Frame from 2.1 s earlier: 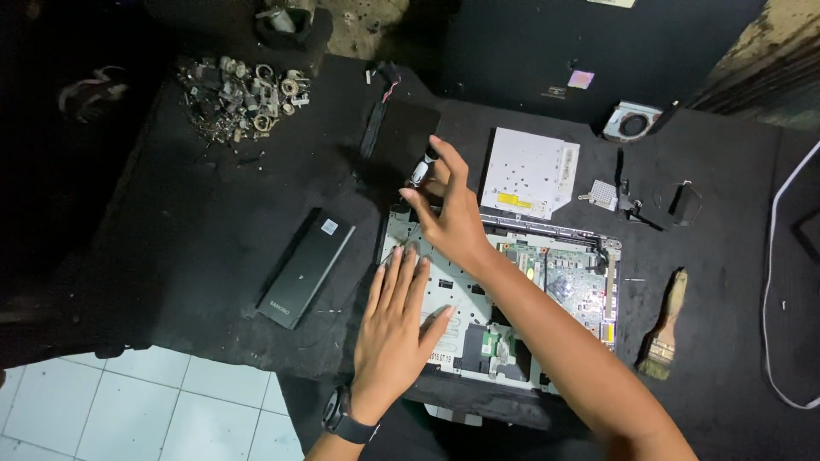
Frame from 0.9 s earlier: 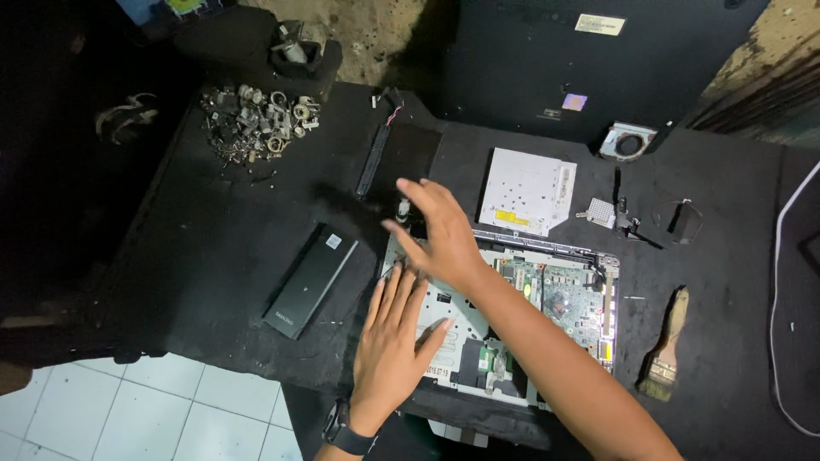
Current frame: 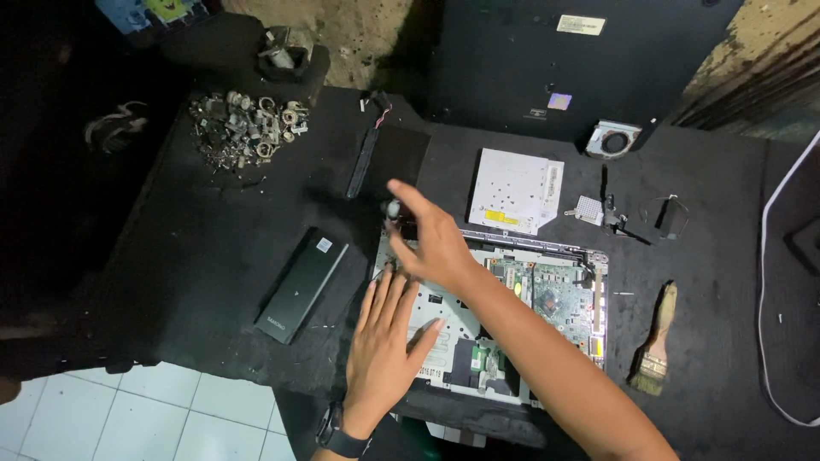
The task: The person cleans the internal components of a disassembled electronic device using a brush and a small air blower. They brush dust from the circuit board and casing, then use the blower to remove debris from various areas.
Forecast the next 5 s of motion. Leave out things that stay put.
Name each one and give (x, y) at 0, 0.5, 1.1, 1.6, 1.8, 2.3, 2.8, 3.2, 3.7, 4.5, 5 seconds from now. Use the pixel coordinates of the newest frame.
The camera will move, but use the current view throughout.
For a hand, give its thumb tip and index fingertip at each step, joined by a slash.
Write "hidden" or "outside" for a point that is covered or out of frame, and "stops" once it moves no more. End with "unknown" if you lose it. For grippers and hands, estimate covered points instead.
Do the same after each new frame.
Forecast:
black and silver screwdriver: (392, 210) (390, 216) (391, 209) (395, 210) (396, 206) (401, 198) (428, 177) (435, 176) (434, 176) (434, 178) (447, 174)
left hand: (443, 325)/(419, 281) (443, 326)/(418, 279) (442, 326)/(418, 280) (442, 326)/(419, 280) (441, 325)/(417, 279) (440, 326)/(416, 277) (426, 317)/(420, 280) (386, 237)/(387, 228) (390, 226)/(387, 228) (389, 226)/(377, 226) (345, 187)/(345, 193)
right hand: (394, 229)/(392, 184) (373, 231)/(384, 189) (393, 231)/(394, 183) (382, 229)/(393, 183) (393, 227)/(400, 179) (397, 216)/(410, 170) (405, 193)/(444, 144) (412, 191)/(457, 142) (410, 193)/(452, 143) (411, 194)/(452, 144) (426, 187)/(468, 142)

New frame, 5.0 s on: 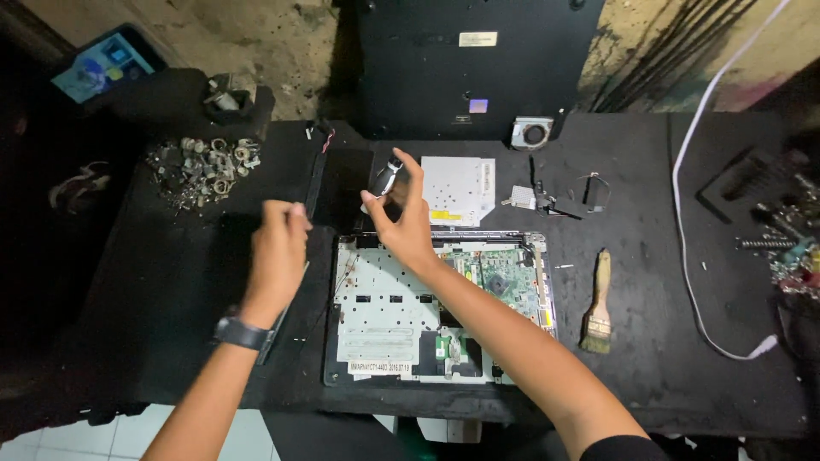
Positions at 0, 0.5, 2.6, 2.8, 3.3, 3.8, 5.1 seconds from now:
black and silver screwdriver: (382, 182) (419, 157) outside outside outside stops
green laptop motherboard: (500, 275) (500, 275) (500, 275) (500, 275) (500, 285) (507, 276) (552, 182)
left hand: (296, 208)/(298, 214) (311, 208)/(296, 192) (472, 182)/(486, 163) (488, 195)/(495, 180) (462, 315)/(475, 267) (467, 306)/(480, 273) (557, 129)/(550, 134)
right hand: (365, 197)/(395, 151) (400, 168)/(442, 119) outside/(524, 435) outside/(525, 434) outside/(531, 433) outside/(532, 432) outside/(531, 429)

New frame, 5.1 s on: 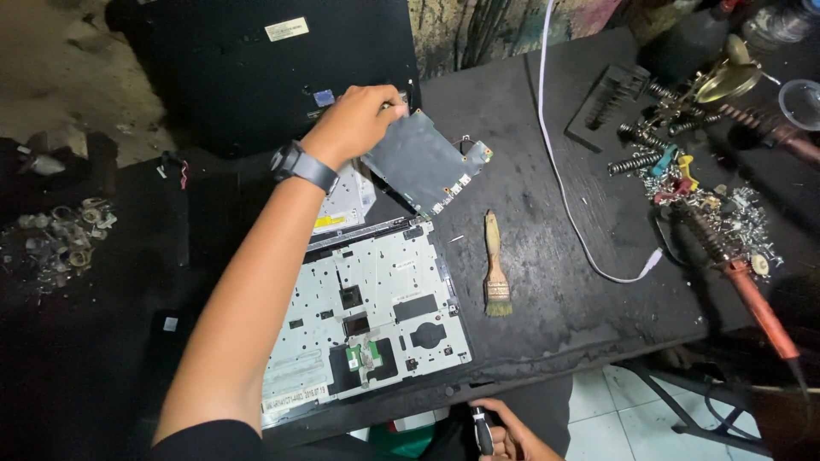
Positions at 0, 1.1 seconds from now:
green laptop motherboard: (420, 161) (438, 165)
left hand: (402, 108)/(402, 113) (416, 111)/(421, 112)

